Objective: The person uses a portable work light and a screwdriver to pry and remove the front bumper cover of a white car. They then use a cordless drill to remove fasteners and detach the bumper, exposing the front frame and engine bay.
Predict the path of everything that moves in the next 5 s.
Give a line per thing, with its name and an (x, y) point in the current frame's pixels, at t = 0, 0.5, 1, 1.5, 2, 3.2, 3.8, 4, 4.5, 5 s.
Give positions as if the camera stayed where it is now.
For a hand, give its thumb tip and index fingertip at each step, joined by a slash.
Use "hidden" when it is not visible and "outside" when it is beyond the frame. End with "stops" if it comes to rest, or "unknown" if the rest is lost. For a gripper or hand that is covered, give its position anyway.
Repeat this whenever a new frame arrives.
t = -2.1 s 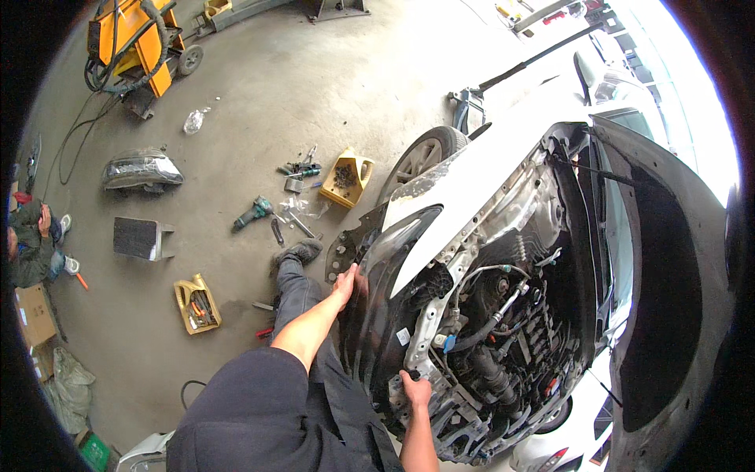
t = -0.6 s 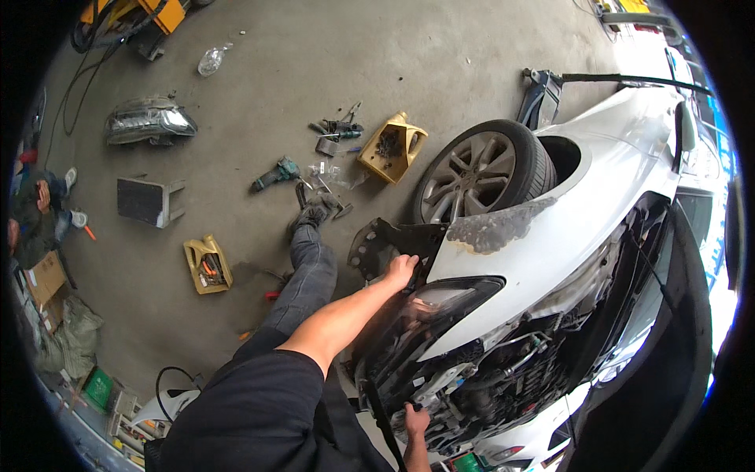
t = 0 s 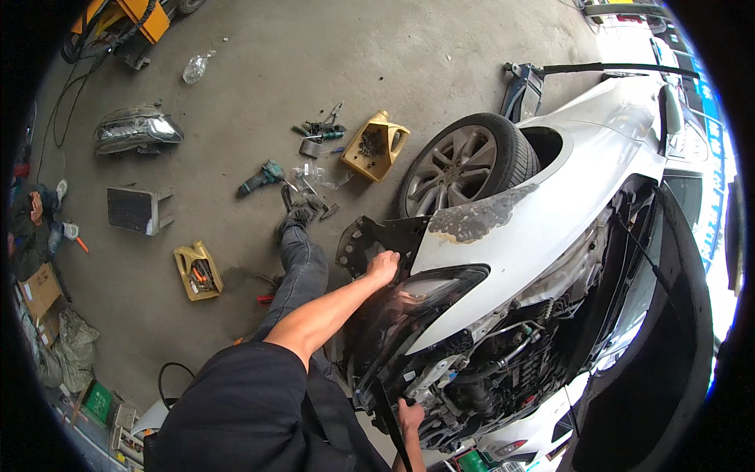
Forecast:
black headlight assembly with clear lens and white label: (393, 322) (390, 322) (387, 319) (410, 324) stops
blue-handled screwdriver: (335, 151) (335, 151) (335, 151) (335, 151) hidden (387, 254) (387, 262) (394, 264) (394, 263) (387, 263)
left hand: (398, 252)/(393, 259) (398, 253)/(394, 252) (361, 250)/(364, 244) (335, 170)/(337, 168) (364, 172)/(366, 172) (382, 252)/(378, 255) (381, 257)/(378, 256) (401, 247)/(401, 248) (413, 260)/(414, 258) (414, 261)/(415, 260)
right hand: (399, 399)/(409, 406) (398, 398)/(407, 406) (392, 393)/(400, 401) (299, 274)/(302, 272) (328, 151)/(327, 154) (390, 262)/(394, 250) (393, 267)/(389, 258) (393, 269)/(387, 261) (396, 270)/(395, 261) (405, 271)/(397, 261)

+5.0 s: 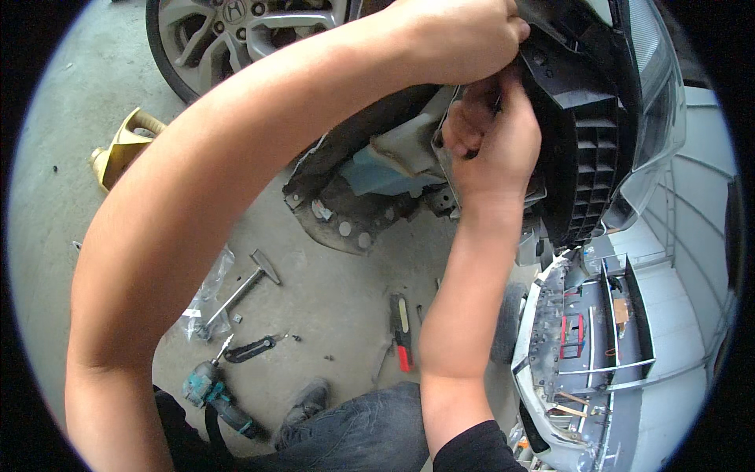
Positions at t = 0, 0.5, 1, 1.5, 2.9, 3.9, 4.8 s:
black headlight assembly with clear lens and white label: (643, 112) (643, 112) (643, 112) (643, 112) (554, 154) (549, 140) (579, 152)
blue-handled screwdriver: (497, 107) (285, 262) (213, 324) (212, 331) stops
right hand: (504, 74)/(472, 88) (461, 105)/(440, 126) (210, 316)/(220, 305) (592, 289)/(572, 285) (564, 213)/(551, 204) (568, 219)/(558, 203) (609, 176)/(597, 185)

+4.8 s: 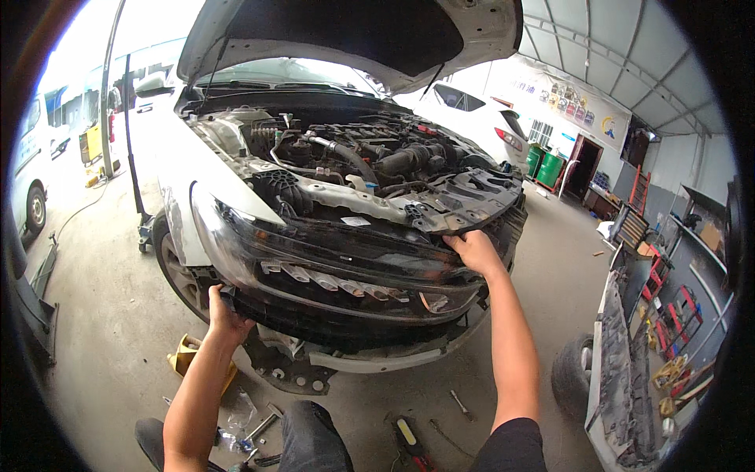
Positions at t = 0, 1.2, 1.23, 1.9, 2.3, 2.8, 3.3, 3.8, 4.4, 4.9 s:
black headlight assembly with clear lens and white label: (340, 274) (338, 279) (336, 278) (344, 281) (343, 284) (329, 284) (326, 286) (335, 247) (329, 224) (310, 265)
left hand: (222, 282)/(246, 284) (221, 282)/(247, 288) (221, 282)/(245, 288) (217, 277)/(239, 281) (218, 278)/(241, 284) (229, 291)/(260, 293) (207, 426)/(214, 435) (240, 297)/(229, 309) (283, 206)/(262, 205) (289, 226)/(285, 232)
right hand: (446, 233)/(458, 244) (442, 237)/(453, 247) (444, 239)/(454, 248) (490, 289)/(475, 294) (494, 298)/(480, 292) (519, 284)/(516, 284) (431, 253)/(443, 217) (411, 265)/(416, 231) (400, 248)/(413, 245) (409, 270)/(415, 256)

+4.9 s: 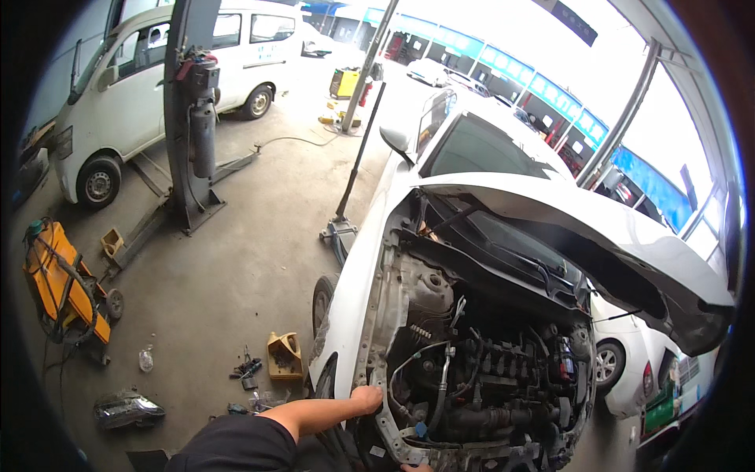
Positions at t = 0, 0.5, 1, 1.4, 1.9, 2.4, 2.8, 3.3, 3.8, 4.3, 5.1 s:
black headlight assembly with clear lens and white label: (357, 431) (362, 447) (365, 447) (364, 451) (354, 453) (352, 450) (355, 450) (350, 453) (367, 457) (357, 452) (345, 450)
left hand: (377, 401)/(374, 400) (372, 401)/(368, 402) (376, 418)/(366, 396) (371, 416)/(366, 389) (360, 404)/(357, 379) (358, 400)/(347, 380) (358, 396)/(352, 377) (359, 401)/(352, 382) (361, 406)/(354, 388) (361, 408)/(354, 391) (303, 387)/(310, 400)
right hand: (399, 466)/(422, 459) (405, 468)/outside (430, 470)/outside outside outside outside outside outside outside outside outside

